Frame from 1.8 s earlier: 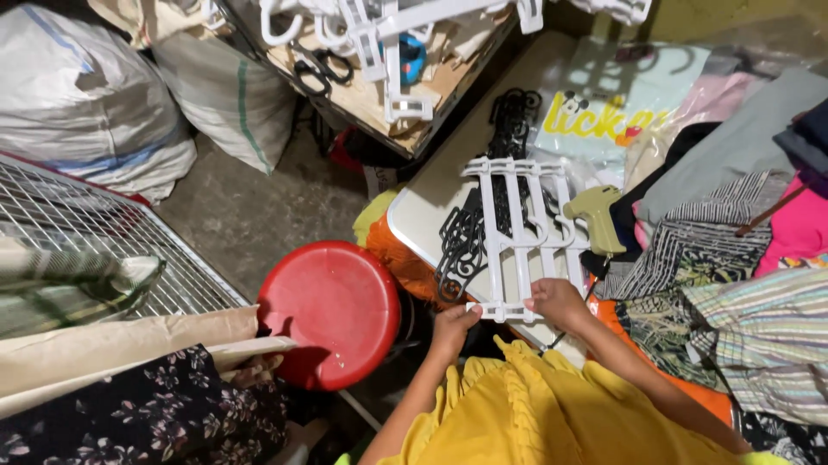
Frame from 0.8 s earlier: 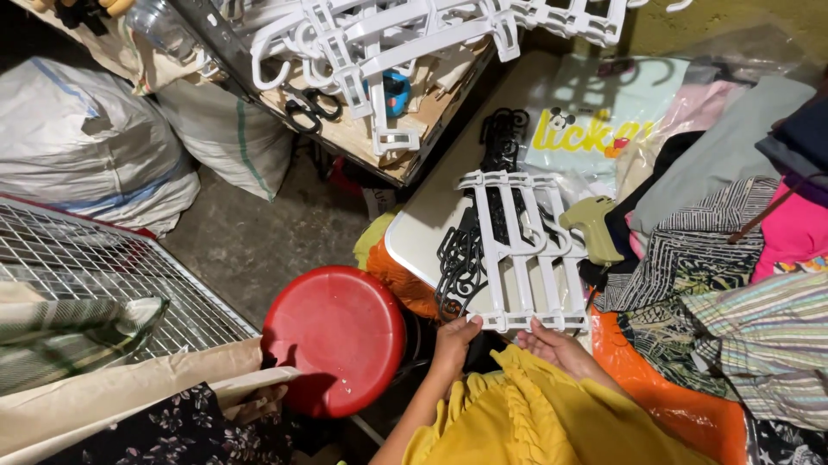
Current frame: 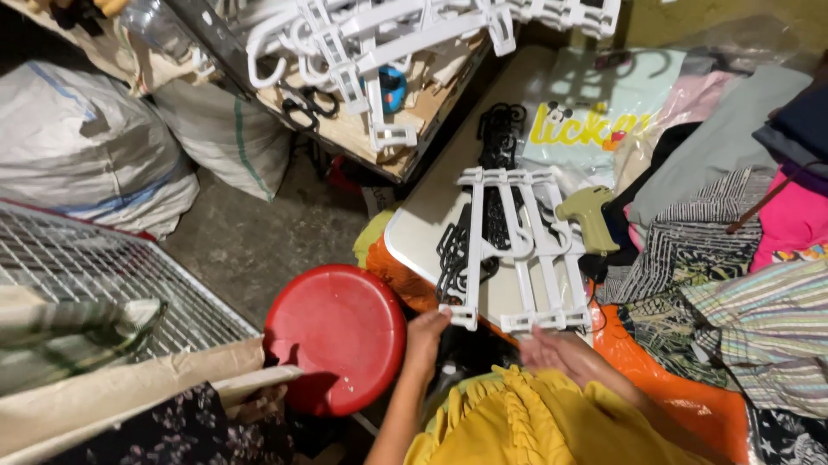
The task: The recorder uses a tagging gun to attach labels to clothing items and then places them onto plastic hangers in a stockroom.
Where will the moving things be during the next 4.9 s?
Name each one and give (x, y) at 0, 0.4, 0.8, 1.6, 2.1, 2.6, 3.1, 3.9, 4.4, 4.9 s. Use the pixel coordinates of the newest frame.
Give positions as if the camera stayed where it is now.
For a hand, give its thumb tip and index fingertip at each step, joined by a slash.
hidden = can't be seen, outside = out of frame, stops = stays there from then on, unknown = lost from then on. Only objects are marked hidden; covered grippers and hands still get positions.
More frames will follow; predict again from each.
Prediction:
white plastic clip hanger: (475, 251) (473, 261) (473, 266) (475, 255) (476, 259) (480, 294) (471, 291) (417, 322) (467, 425) outside
bunch of white plastic clip hangers: (540, 248) (533, 261) (539, 260) (539, 255) (539, 262) (550, 278) (547, 277) (522, 256) (581, 290) (581, 290)
left hand: (447, 313)/(454, 313) (454, 328)/(458, 326) (445, 335)/(452, 335) (437, 327)/(446, 327) (439, 330)/(447, 331) (452, 221)/(452, 211) (447, 212)/(457, 215) (338, 291)/(348, 280) (419, 408)/(418, 387) (684, 441)/(656, 417)
right hand: (536, 329)/(525, 350) (492, 184)/(496, 176) (487, 182)/(485, 185) (502, 173)/(490, 170) (497, 171)/(487, 170) (482, 206)/(473, 205) (497, 212)/(489, 206) (490, 187)/(489, 177) (501, 415)/(487, 396) (737, 411)/(684, 374)

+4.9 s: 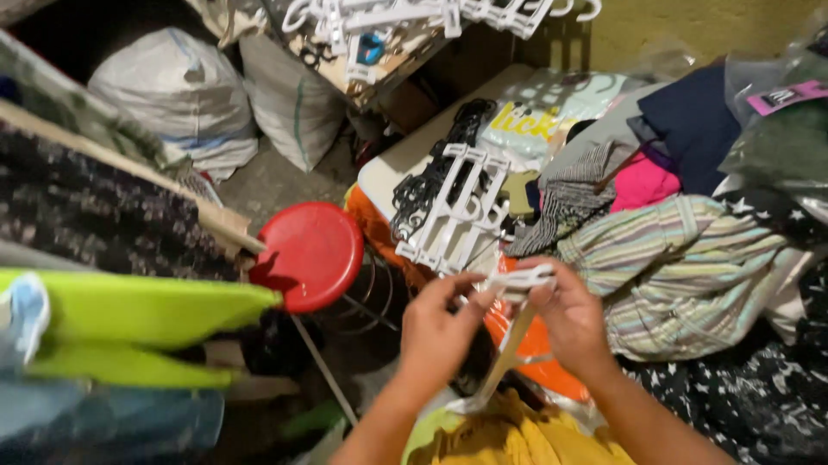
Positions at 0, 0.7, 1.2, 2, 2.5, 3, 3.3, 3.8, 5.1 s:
white plastic clip hanger: (510, 346) (457, 354) (464, 340) (594, 243) (570, 257) (453, 337) (405, 359) (392, 379) (382, 382)
leopard-print pants with black waistband: hidden (416, 393) (333, 367) (451, 336) (450, 362) (415, 446) (410, 447) (423, 427) (364, 457)
left hand: (483, 295)/(477, 286) (393, 337)/(398, 318) (228, 322)/(220, 300) (345, 372)/(317, 368) (336, 379)/(330, 369) (391, 392)/(382, 391) (385, 398)/(376, 396) (404, 404)/(375, 383) outside
right hand: (537, 291)/(517, 271) (467, 334)/(451, 323) (431, 351)/(425, 344) (535, 223)/(545, 224) (527, 244)/(533, 245) (428, 320)/(416, 309) (408, 350)/(399, 341) (403, 373)/(386, 362) (399, 394)/(372, 390)

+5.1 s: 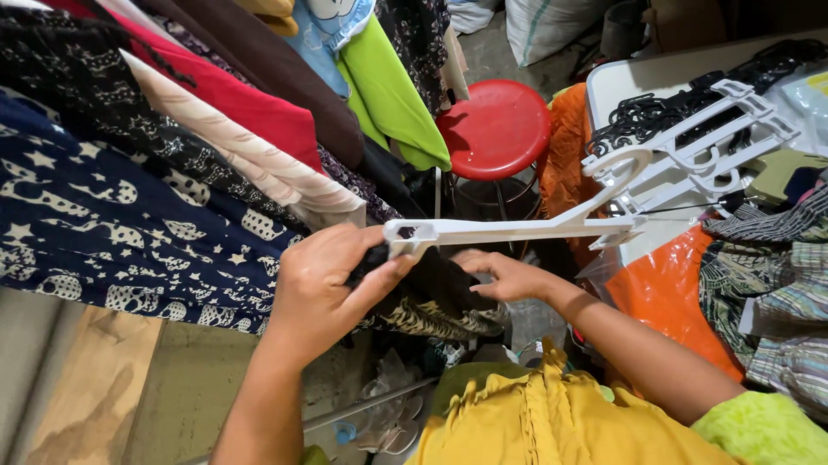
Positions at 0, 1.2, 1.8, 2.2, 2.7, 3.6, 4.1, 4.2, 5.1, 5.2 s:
white plastic clip hanger: (517, 230) (475, 272) (451, 312) (446, 315) (432, 314) (404, 326) (358, 356) (350, 350) (333, 346) (332, 347)
leopard-print pants with black waistband: (433, 304) (502, 320) (540, 326) (533, 325) (510, 310) (488, 323) (469, 356) (463, 352) (439, 343) (441, 342)
left hand: (403, 263)/(393, 235) (392, 333)/(382, 327) (499, 284)/(495, 266) (487, 282)/(483, 264) (475, 275)/(470, 258) (460, 276)/(456, 257) (421, 300)/(418, 283) (405, 301)/(401, 281) (368, 291)/(362, 273) (366, 289)/(360, 272)
right hand: (473, 293)/(453, 275) (564, 261)/(564, 239) (549, 294)/(536, 269) (558, 277)/(537, 264) (538, 260)/(519, 250) (478, 254)/(477, 248) (482, 304)/(456, 265) (472, 290)/(446, 267) (465, 297)/(457, 285) (477, 295)/(473, 286)

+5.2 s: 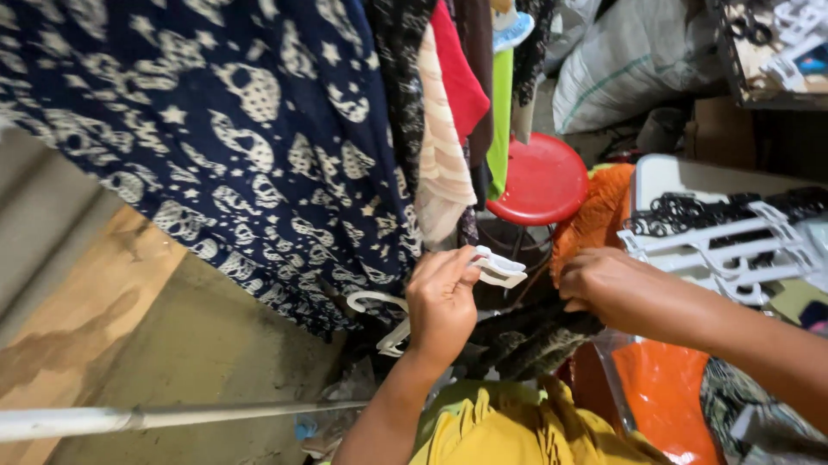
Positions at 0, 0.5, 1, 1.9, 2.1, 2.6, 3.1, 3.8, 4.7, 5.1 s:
white plastic clip hanger: (417, 316) (422, 314) (424, 312) (419, 319) (423, 325) (420, 322) (430, 311) (522, 227) (266, 50) (103, 44)
leopard-print pants with black waistband: (530, 342) (537, 343) (530, 333) (523, 336) (526, 339) (526, 331) (523, 344) (536, 305) (379, 256) (328, 283)
left hand: (468, 269)/(473, 249) (485, 277)/(490, 258) (492, 278)/(500, 260) (488, 277)/(497, 263) (496, 280)/(501, 262) (485, 279)/(495, 258) (510, 287)/(517, 263) (359, 315)/(351, 303) (54, 97)/(36, 133) (220, 224)/(141, 223)
right hand: (569, 308)/(567, 298) (558, 292)/(542, 270) (560, 282)/(547, 267) (538, 275)/(534, 262) (534, 273)/(529, 263) (538, 274)/(528, 258) (524, 304)/(518, 259) (665, 181)/(658, 179) (429, 38)/(496, 58) (351, 246)/(378, 152)

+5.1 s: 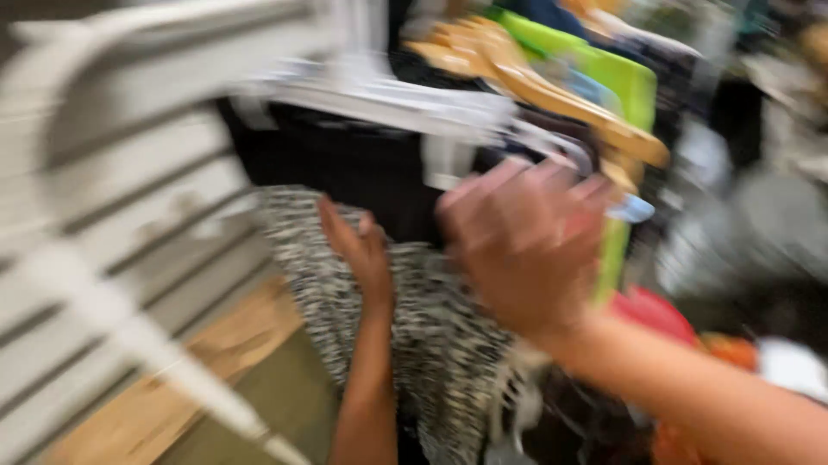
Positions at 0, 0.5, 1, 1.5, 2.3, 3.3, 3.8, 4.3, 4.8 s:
left hand: (366, 219)/(324, 201) (480, 382)/(479, 369) outside outside outside outside unknown
right hand: (437, 245)/(477, 189) (526, 455)/(530, 445) outside outside outside outside unknown

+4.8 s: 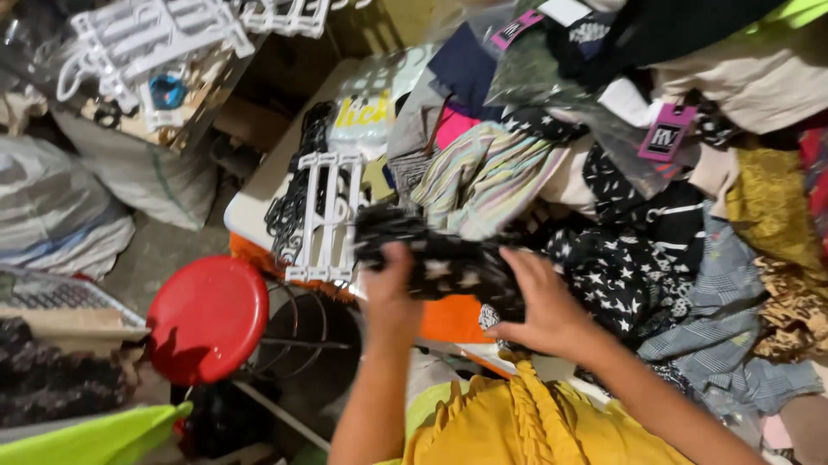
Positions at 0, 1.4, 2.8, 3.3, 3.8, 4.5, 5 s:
black star-print pants: (453, 265) (405, 300) hidden hidden hidden (527, 339) (433, 352)
pastel striped garment: (485, 178) (500, 86) (519, 95) (531, 80) (489, 131) (523, 207) (523, 207)
left hand: (401, 246)/(402, 232) (75, 431)/(89, 381) unknown
right hand: (491, 327)/(505, 253) (538, 149)/(568, 57) (556, 97)/(616, 22) (573, 55)/outside (464, 179)/(459, 146) (585, 291)/(580, 278) (388, 394)/(389, 343)

